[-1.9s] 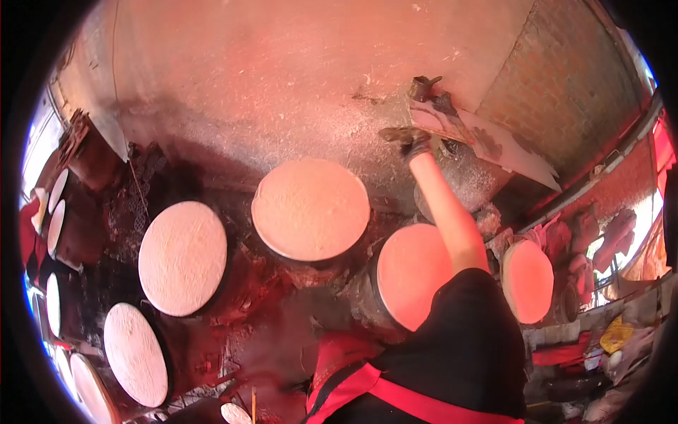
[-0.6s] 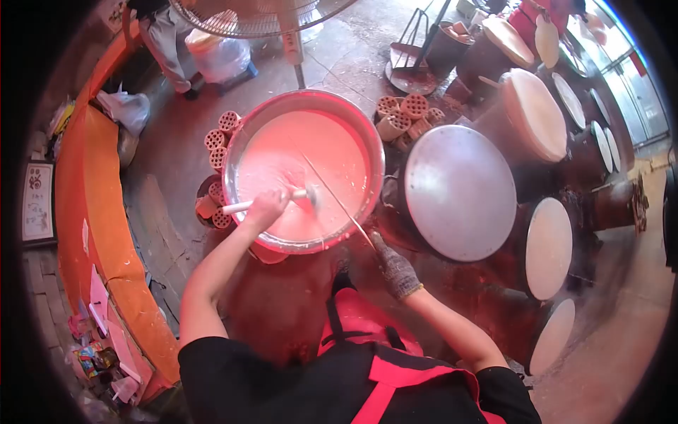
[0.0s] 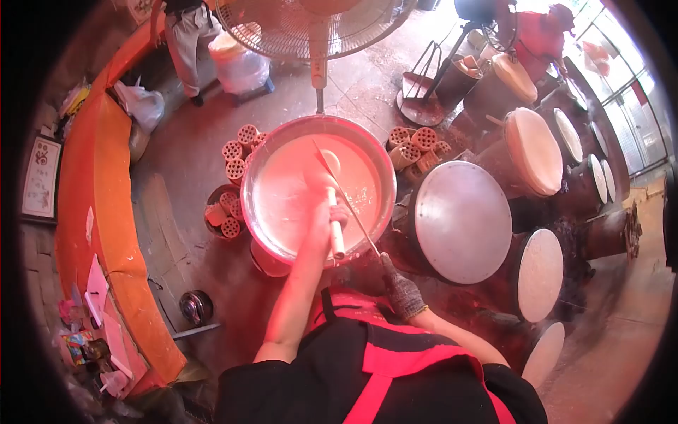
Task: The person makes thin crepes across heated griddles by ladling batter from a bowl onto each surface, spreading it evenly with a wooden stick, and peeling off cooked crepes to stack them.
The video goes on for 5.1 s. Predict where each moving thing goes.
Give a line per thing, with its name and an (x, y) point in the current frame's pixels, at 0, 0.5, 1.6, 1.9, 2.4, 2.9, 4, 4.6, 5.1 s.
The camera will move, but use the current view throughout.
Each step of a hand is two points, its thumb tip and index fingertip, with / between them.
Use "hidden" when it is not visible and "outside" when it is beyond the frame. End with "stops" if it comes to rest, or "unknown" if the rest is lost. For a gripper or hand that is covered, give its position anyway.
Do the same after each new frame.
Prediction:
metal ladle with white handle: (332, 199) (277, 113) (509, 235) (529, 217) (440, 213) (315, 243) (399, 285) (395, 307) (403, 331)
flat wooden spreading stick: (358, 223) (382, 142) (501, 264) (502, 271) (488, 268) (476, 234) (478, 241) (477, 255) (485, 244)
left hand: (331, 194)/(334, 200) (277, 108)/(289, 124) (507, 244)/(504, 235) (532, 222)/(525, 222) (440, 216)/(441, 223) (320, 250)/(319, 251) (400, 289)/(403, 289) (395, 308)/(400, 308) (403, 335)/(407, 333)
right hand: (387, 281)/(387, 253) (417, 237)/(431, 211) (489, 298)/(494, 288) (483, 311)/(490, 302) (478, 274)/(483, 270) (470, 234)/(478, 232) (477, 275)/(478, 263) (492, 282)/(488, 271) (500, 265)/(494, 256)

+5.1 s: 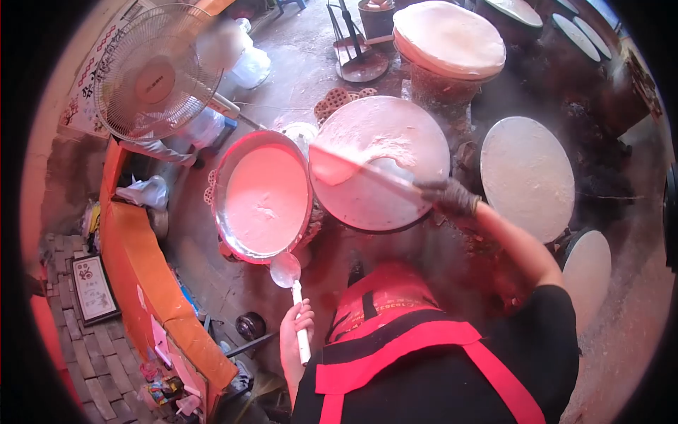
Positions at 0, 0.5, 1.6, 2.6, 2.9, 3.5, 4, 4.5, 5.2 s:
metal ladle with white handle: (297, 299) (291, 278) (223, 281) (275, 277) (293, 277) (282, 242) (279, 220) (311, 204) (292, 225)
flat wooden spreading stick: (387, 178) (434, 215) (333, 237) (404, 230) (383, 202) (397, 244) (360, 238) (337, 230) (387, 306)
left hand: (298, 303)/(305, 301) (290, 279)/(296, 279) (225, 285)/(229, 284) (277, 283)/(283, 282) (294, 280)/(303, 279) (283, 248)/(290, 249) (282, 226)/(281, 227) (315, 207)/(314, 208) (289, 222)/(288, 233)
right hand: (420, 194)/(414, 186) (440, 239)/(437, 228) (327, 239)/(338, 230) (399, 269)/(402, 253) (393, 231)/(401, 216) (380, 251)/(393, 242) (357, 265)/(365, 255) (333, 257)/(335, 247) (355, 316)/(373, 316)

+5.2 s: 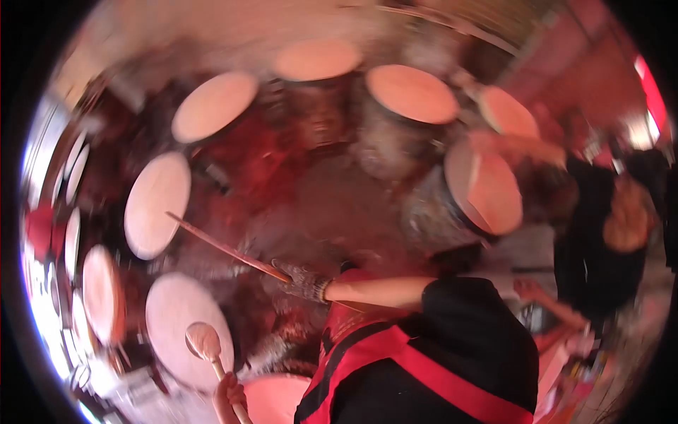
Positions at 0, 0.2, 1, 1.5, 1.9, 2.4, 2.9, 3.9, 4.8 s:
metal ladle with white handle: (220, 371) (240, 301) (463, 126) (508, 197) (518, 175) (466, 137) (416, 118) (429, 165) (414, 178)
flat wooden spreading stick: (254, 263) (324, 215) (492, 228) (482, 243) (485, 228) (484, 210) (486, 213) (516, 221) (501, 206)
left hand: (221, 374)/(228, 373) (234, 307)/(246, 305) (464, 131)/(460, 132) (508, 199)/(507, 199) (512, 169)/(518, 171) (465, 141)/(465, 143) (419, 124)/(417, 124) (433, 171)/(431, 171) (416, 182)/(415, 183)
right hand: (282, 286)/(278, 269) (347, 247)/(352, 243) (479, 242)/(478, 244) (465, 244)/(471, 247) (462, 225)/(471, 232) (474, 205)/(481, 215) (481, 209)/(485, 218) (509, 231)/(509, 230) (502, 224)/(501, 215)

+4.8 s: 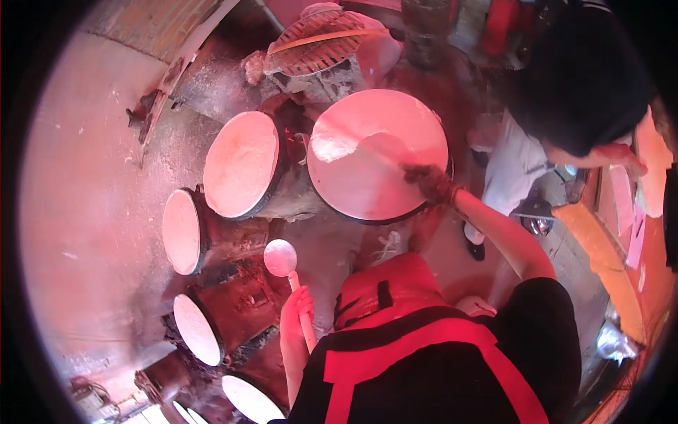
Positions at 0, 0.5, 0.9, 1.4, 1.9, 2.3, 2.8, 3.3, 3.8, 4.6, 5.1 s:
metal ladle with white handle: (296, 288) (259, 256) (225, 281) (224, 288) (239, 283) (259, 276) (290, 276) (275, 265) (273, 268) (278, 267) (322, 213)
flat wooden spreading stick: (394, 164) (384, 252) (297, 172) (336, 224) (355, 230) (369, 241) (422, 224) (418, 213) (378, 215) (368, 227) (354, 241)
left hand: (300, 288)/(300, 290) (264, 260)/(265, 260) (230, 285)/(232, 285) (227, 289)/(230, 290) (242, 286)/(245, 286) (263, 281)/(268, 279) (294, 278)/(299, 276) (280, 268)/(285, 266) (276, 272)/(281, 270) (282, 266)/(284, 266) (328, 212)/(326, 212)
right hand: (415, 181)/(406, 169) (402, 267)/(397, 259) (299, 185)/(298, 178) (329, 227)/(334, 222) (351, 247)/(352, 243) (377, 248)/(376, 239) (428, 242)/(424, 240) (405, 221)/(417, 209) (371, 221)/(388, 208) (371, 244)/(379, 228) (359, 256)/(365, 241)

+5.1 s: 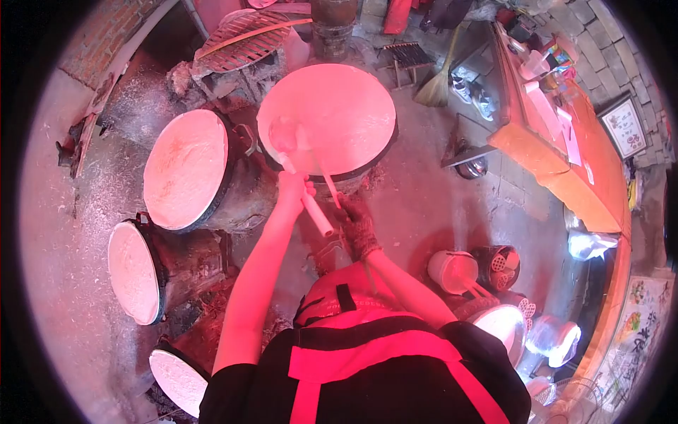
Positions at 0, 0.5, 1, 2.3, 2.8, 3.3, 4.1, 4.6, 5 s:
metal ladle with white handle: (296, 175) (290, 170) (270, 213) (159, 219) (160, 247) (185, 319) (165, 314) (160, 321) (133, 288)
flat wooden spreading stick: (335, 197) (333, 194) (360, 195) (301, 115) (251, 156) (269, 144) (262, 216) (146, 230) (108, 161)
large thin round crepe: (185, 169) (185, 169) (185, 169) (185, 169) (185, 169) (185, 169) (185, 169) (181, 168) (119, 153)
left hand: (303, 172)/(300, 173) (294, 168)/(297, 168) (267, 212)/(279, 207) (160, 220)/(166, 213) (163, 249)/(167, 241) (185, 321)/(188, 313) (164, 312)/(167, 308) (160, 319)/(160, 313) (134, 287)/(134, 282)
right hand: (345, 211)/(346, 194) (343, 203)/(338, 193) (365, 202)/(362, 190) (288, 109)/(289, 107) (254, 166)/(258, 150) (269, 166)/(273, 158) (281, 261)/(284, 247) (158, 228)/(156, 216) (119, 161)/(126, 153)

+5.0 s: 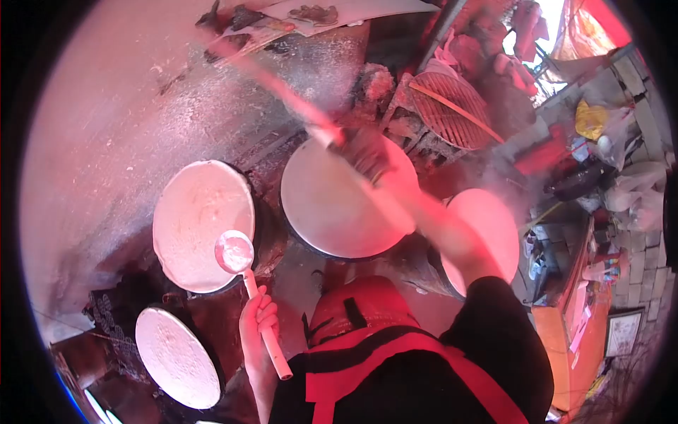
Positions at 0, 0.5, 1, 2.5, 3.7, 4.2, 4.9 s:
metal ladle with white handle: (253, 295) (306, 275) (376, 319) (354, 407) (355, 411) (360, 411) (371, 418)
flat wooden spreading stick: (316, 122) (531, 100) (495, 144) (358, 418) (359, 421) (364, 422) outside
large thin round crepe: (312, 114) (463, 71) (449, 112) stops
left hand: (257, 296)/(260, 290) (306, 279)/(311, 272) (375, 325)/(382, 316) (357, 407)/(356, 402) (357, 412)/(357, 406) (363, 411)/(363, 407) (374, 417)/(372, 413)
right hand: (335, 142)/(347, 141) (525, 83)/(525, 87) (485, 143)/(483, 144) (346, 252)/(338, 249) (414, 290)/(411, 284) (420, 271)/(419, 273) (402, 280)/(406, 281)

